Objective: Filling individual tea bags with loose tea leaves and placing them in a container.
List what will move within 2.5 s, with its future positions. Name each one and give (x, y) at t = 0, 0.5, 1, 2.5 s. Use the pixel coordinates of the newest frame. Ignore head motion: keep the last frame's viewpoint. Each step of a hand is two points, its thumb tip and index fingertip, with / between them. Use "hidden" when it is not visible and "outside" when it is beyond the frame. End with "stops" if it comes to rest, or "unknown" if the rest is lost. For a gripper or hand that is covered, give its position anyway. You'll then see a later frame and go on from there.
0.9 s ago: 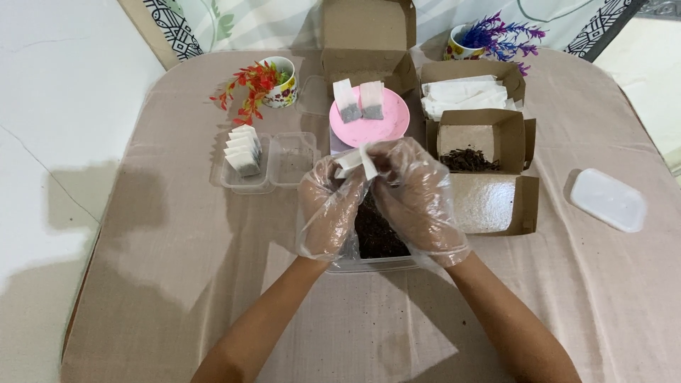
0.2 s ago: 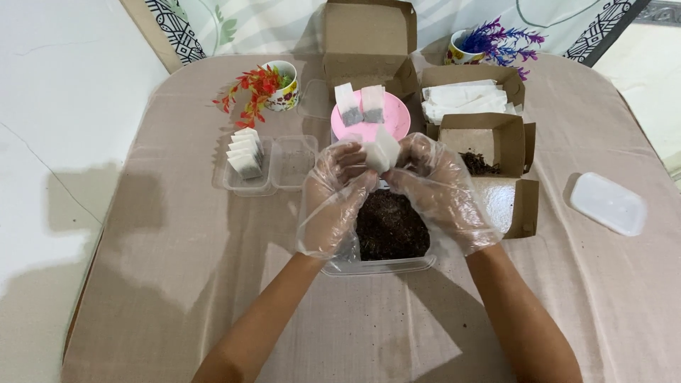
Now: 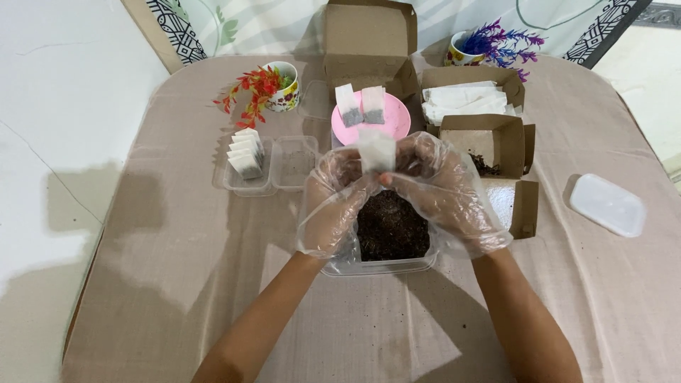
white tea bag: (377, 152) (377, 162) (373, 164) (392, 188)
left hand: (376, 177)/(365, 154) (381, 188)/(391, 177) (377, 170)/(377, 184) (376, 197)/(381, 168)
right hand: (375, 171)/(380, 159) (392, 167)/(393, 164) (390, 174)/(389, 171) (388, 183)/(393, 190)

